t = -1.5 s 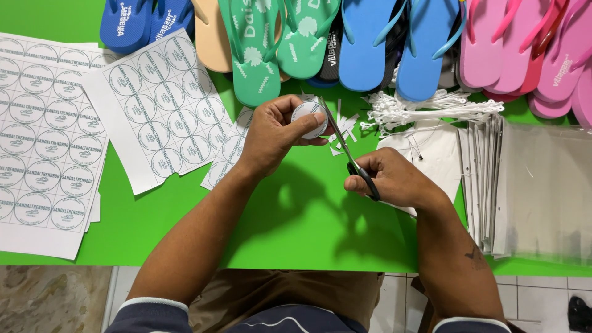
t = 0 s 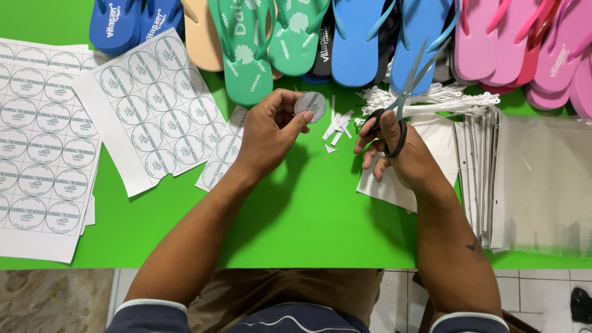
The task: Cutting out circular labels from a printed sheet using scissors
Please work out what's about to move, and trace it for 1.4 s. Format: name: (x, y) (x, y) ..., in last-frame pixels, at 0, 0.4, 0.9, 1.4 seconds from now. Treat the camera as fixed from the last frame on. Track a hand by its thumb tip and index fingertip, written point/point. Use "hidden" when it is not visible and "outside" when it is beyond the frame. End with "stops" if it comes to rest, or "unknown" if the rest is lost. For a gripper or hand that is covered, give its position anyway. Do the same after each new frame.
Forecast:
black-handled scissors: (400, 103) (410, 99) (425, 96) (439, 97)
round white paper label: (311, 107) (327, 119) stops
left hand: (312, 113)/(310, 102) (326, 127)/(322, 110) (301, 112)/(312, 89) (302, 134)/(320, 124)
right hand: (389, 109)/(361, 134) (396, 107)/(365, 129) (413, 100)/(374, 119) (426, 105)/(385, 116)

